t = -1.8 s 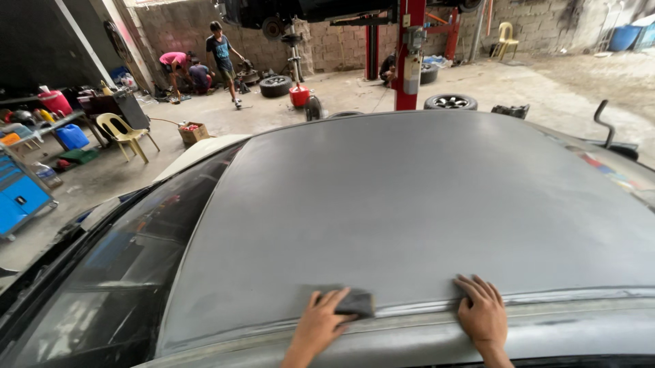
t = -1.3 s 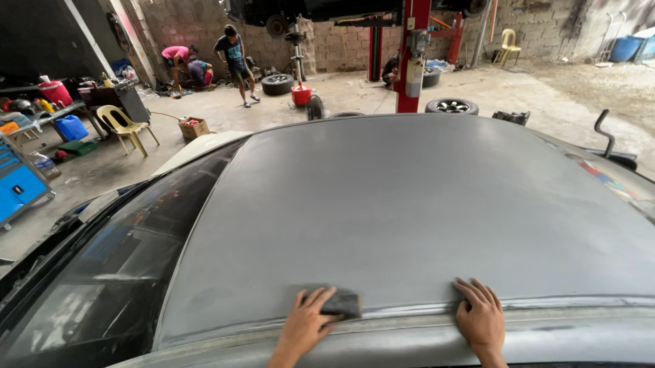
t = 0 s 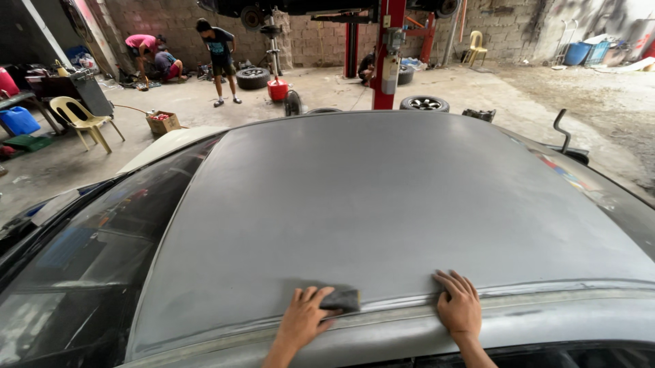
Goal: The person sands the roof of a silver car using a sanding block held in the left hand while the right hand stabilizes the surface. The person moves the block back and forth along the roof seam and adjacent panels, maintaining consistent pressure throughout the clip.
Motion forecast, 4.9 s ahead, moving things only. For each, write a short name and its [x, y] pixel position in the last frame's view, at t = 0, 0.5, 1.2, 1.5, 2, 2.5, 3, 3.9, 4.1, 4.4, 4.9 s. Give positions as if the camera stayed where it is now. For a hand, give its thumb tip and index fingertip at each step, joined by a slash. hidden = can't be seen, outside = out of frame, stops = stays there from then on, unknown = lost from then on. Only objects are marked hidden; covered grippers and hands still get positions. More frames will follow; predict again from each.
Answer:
dark gray sanding block: [338, 300] [330, 302] [329, 302] [318, 296] [342, 301] [337, 303] [276, 293] [301, 299] [325, 300] [316, 311] [320, 303]
left hand: [336, 323]/[338, 314] [323, 324]/[329, 313] [320, 323]/[325, 313] [320, 314]/[325, 306] [333, 320]/[343, 312] [325, 320]/[336, 311] [269, 309]/[276, 302] [300, 320]/[310, 307] [315, 323]/[321, 313] [300, 331]/[313, 320] [301, 322]/[308, 316]
right hand: [448, 290]/[438, 275] [446, 290]/[436, 275] [445, 289]/[435, 274] [445, 287]/[436, 273] [447, 288]/[435, 275] [443, 291]/[433, 277] [439, 289]/[428, 276] [387, 295]/[377, 273] [369, 299]/[362, 282] [376, 308]/[367, 292] [375, 305]/[365, 290]

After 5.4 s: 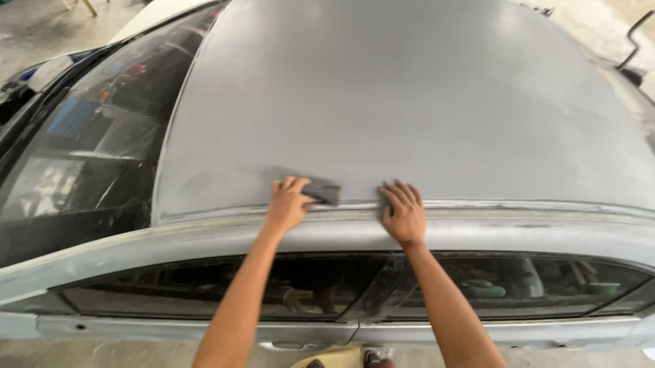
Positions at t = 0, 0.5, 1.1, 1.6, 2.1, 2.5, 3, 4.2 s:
dark gray sanding block: [319, 191] [300, 199] [318, 202] [322, 202] [314, 204] [315, 203] [301, 207] [342, 221]
left hand: [312, 206]/[314, 202] [302, 213]/[315, 204] [303, 212]/[314, 206] [311, 212]/[322, 205] [305, 213]/[319, 209] [302, 210]/[320, 205] [288, 206]/[297, 197] [260, 213]/[260, 200]
right hand: [392, 205]/[382, 189] [391, 203]/[382, 188] [391, 203]/[382, 189] [394, 205]/[384, 191] [394, 205]/[384, 192] [389, 204]/[378, 188] [316, 214]/[310, 210] [350, 224]/[347, 222]

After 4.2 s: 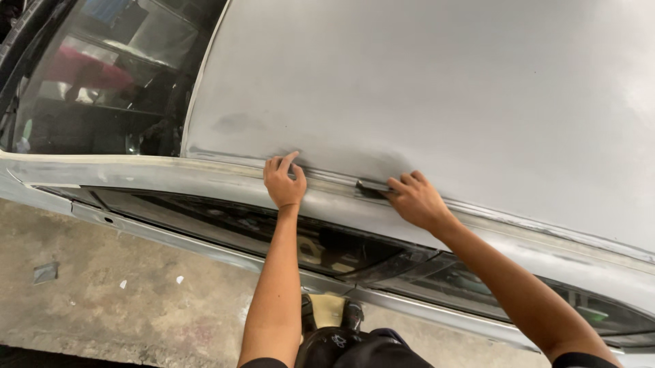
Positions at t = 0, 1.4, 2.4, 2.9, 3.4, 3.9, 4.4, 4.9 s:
dark gray sanding block: [377, 190] [350, 179] [375, 185] [364, 179] [354, 177] [346, 176] [347, 175] [349, 170]
left hand: [293, 161]/[297, 148] [291, 157]/[295, 147] [286, 155]/[290, 147] [284, 156]/[287, 145] [283, 154]/[282, 141] [281, 151]/[282, 138] stops
right hand: [384, 196]/[382, 192] [360, 188]/[344, 174] [385, 191]/[363, 177] [374, 191]/[357, 175] [366, 190]/[345, 173] [359, 187]/[340, 174] [355, 185]/[340, 169] [362, 186]/[341, 167]

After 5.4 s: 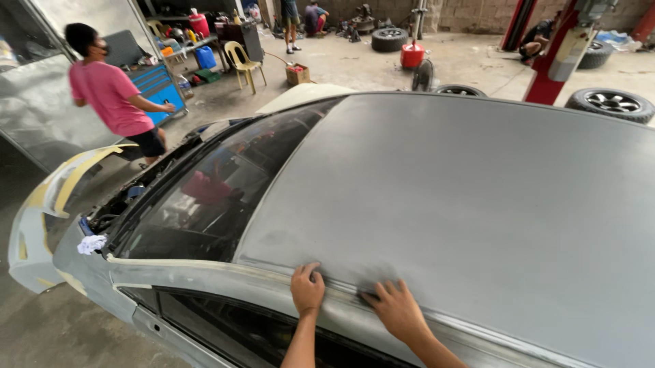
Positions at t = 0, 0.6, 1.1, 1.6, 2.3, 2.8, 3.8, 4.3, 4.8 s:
dark gray sanding block: [374, 296] [402, 308] [407, 309] [401, 304] [386, 302] [389, 300] [383, 300] [393, 285] [402, 295]
left hand: [316, 266]/[319, 257] [315, 267]/[319, 257] [319, 268]/[322, 260] [320, 270]/[324, 262] [316, 270]/[321, 260] [316, 269]/[320, 260] [324, 264]/[328, 257] [346, 269]/[351, 250] [391, 294]/[418, 293]
right hand: [384, 310]/[367, 291] [414, 319]/[393, 301] [409, 323]/[397, 303] [408, 318]/[390, 300] [394, 315]/[378, 296] [400, 315]/[384, 297] [388, 318]/[375, 296] [408, 308]/[402, 300] [476, 313]/[470, 289]

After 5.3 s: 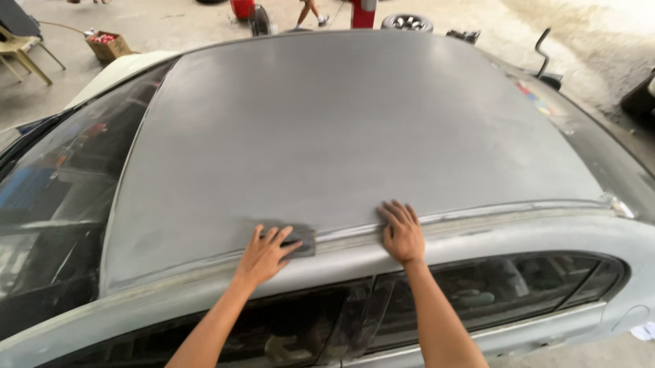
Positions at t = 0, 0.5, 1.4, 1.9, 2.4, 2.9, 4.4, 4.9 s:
dark gray sanding block: [295, 242] [338, 237] [347, 234] [347, 238] [339, 235] [356, 239] [369, 224] [359, 227]
left hand: [295, 259]/[307, 239] [330, 254]/[336, 238] [336, 253]/[342, 237] [340, 254]/[342, 236] [343, 251]/[347, 236] [354, 250]/[359, 233] [359, 247]/[361, 233] [352, 248]/[351, 233]

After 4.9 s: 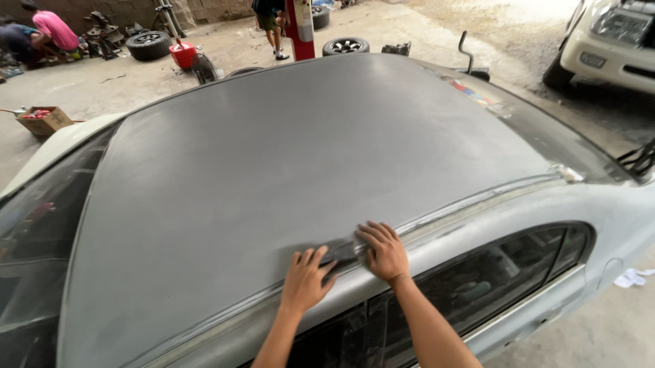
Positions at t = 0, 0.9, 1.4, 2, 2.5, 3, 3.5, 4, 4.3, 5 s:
dark gray sanding block: [337, 255] [338, 252] [324, 260] [316, 261] [326, 258] [335, 254] [330, 261] [331, 259] [337, 256] [333, 265]
left hand: [335, 277]/[331, 262] [329, 277]/[331, 261] [323, 282]/[324, 267] [319, 282]/[317, 269] [319, 284]/[320, 268] [332, 281]/[328, 266] [328, 285]/[325, 267] [327, 285]/[325, 267] [325, 288]/[327, 266] [328, 294]/[337, 265]
right hand: [371, 249]/[359, 232] [371, 248]/[358, 230] [370, 247]/[356, 231] [370, 247]/[356, 232] [369, 247]/[356, 232] [369, 247]/[356, 232] [369, 248]/[357, 232] [369, 249]/[356, 233] [371, 249]/[358, 234] [423, 219]/[418, 208]

